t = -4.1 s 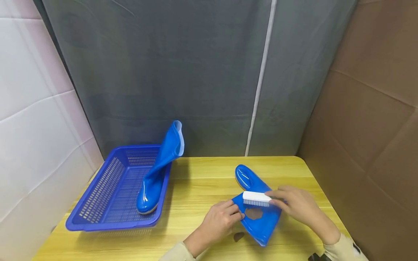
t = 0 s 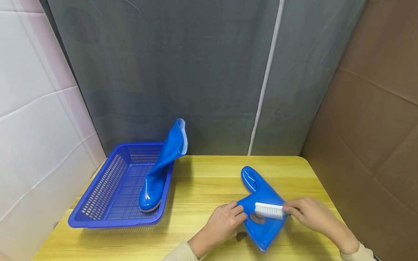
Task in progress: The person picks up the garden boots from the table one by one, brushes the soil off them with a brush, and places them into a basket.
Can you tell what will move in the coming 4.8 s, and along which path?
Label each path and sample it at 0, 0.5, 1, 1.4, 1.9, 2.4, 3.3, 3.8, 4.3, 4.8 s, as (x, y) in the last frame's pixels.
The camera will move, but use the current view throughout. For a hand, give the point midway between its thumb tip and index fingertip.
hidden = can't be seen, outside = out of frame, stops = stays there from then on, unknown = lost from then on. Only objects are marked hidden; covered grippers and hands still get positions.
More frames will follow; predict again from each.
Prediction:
white brush with green handle: (277, 211) (273, 213) (275, 204) (272, 214) (275, 215) (276, 201) (273, 202) (274, 214) (265, 211) (277, 219)
right hand: (271, 208) (267, 211) (270, 204) (268, 213) (272, 212) (270, 202) (268, 203) (269, 212) (261, 207) (270, 212)

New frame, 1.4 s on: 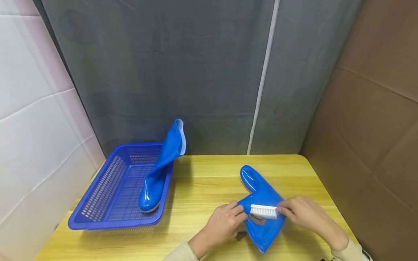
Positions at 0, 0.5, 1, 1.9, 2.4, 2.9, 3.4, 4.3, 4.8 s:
white brush with green handle: (271, 212) (275, 214) (275, 200) (273, 201) (273, 213) (264, 210) (277, 218) (278, 215) (264, 211)
right hand: (267, 211) (271, 211) (269, 200) (267, 202) (268, 211) (260, 206) (269, 211) (271, 209) (256, 207)

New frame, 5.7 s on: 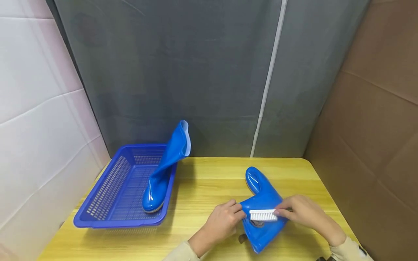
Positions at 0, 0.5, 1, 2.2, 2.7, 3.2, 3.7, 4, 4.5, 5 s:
white brush with green handle: (271, 215) (276, 208) (275, 215) (273, 222) (268, 208) (268, 218) (267, 210) (266, 217) (268, 230) (270, 244)
brown soil clump: (258, 223) (258, 223) (258, 223) (255, 215) (255, 217) (251, 227) (250, 214) (250, 227) (250, 231) (251, 236)
left hand: (232, 215) (234, 215) (234, 214) (230, 211) (230, 210) (229, 208) (230, 206) (229, 207) (227, 205) (222, 202)
right hand: (263, 211) (269, 208) (268, 213) (267, 214) (262, 205) (262, 214) (260, 207) (259, 214) (260, 225) (263, 238)

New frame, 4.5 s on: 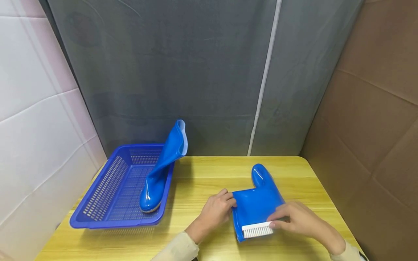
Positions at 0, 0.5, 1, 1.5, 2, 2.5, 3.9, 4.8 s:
blue rubber boot: (260, 202) (260, 201) (260, 200) (260, 193) (262, 192) (263, 188) (275, 188) (265, 180)
white brush with green handle: (265, 228) (267, 242) (268, 237) (275, 225) (280, 223) (289, 220) (326, 209) (299, 216)
brown soil clump: (248, 230) (248, 235) (249, 228) (250, 221) stops
left hand: (225, 204) (220, 201) (220, 199) (225, 179) (230, 169) (236, 172) (272, 194) (261, 196)
right hand: (258, 223) (260, 236) (261, 232) (269, 223) (274, 221) (283, 219) (317, 209) (292, 215)

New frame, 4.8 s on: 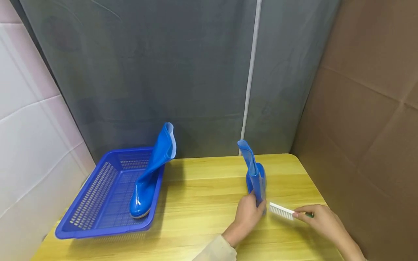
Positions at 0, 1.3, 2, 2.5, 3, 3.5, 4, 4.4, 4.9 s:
blue rubber boot: (255, 179) (248, 176) (244, 182) (244, 183) (244, 180) (243, 179) (238, 178) (225, 184) (224, 184)
white brush with green handle: (289, 213) (294, 212) (292, 207) (274, 195) (273, 194) (272, 193) (277, 195) (275, 197) (271, 198)
left hand: (252, 195) (222, 175) (217, 171) (217, 173) (235, 186) (235, 186) (223, 172) (212, 180) (216, 174)
right hand: (282, 212) (286, 212) (283, 206) (268, 194) (267, 192) (267, 192) (271, 194) (269, 195) (264, 197)

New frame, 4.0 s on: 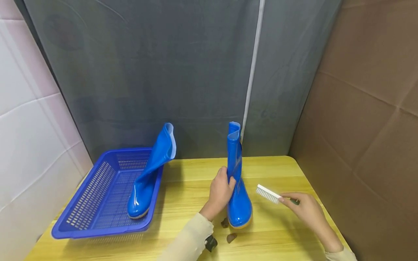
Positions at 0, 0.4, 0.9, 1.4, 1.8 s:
blue rubber boot: (237, 179) (224, 185) (223, 185) (223, 185) hidden
white brush with green handle: (276, 196) (273, 198) (269, 200) (268, 200) hidden
left hand: (222, 173) (211, 180) (215, 175) (214, 165) unknown
right hand: (269, 195) (267, 197) (263, 198) (261, 199) unknown

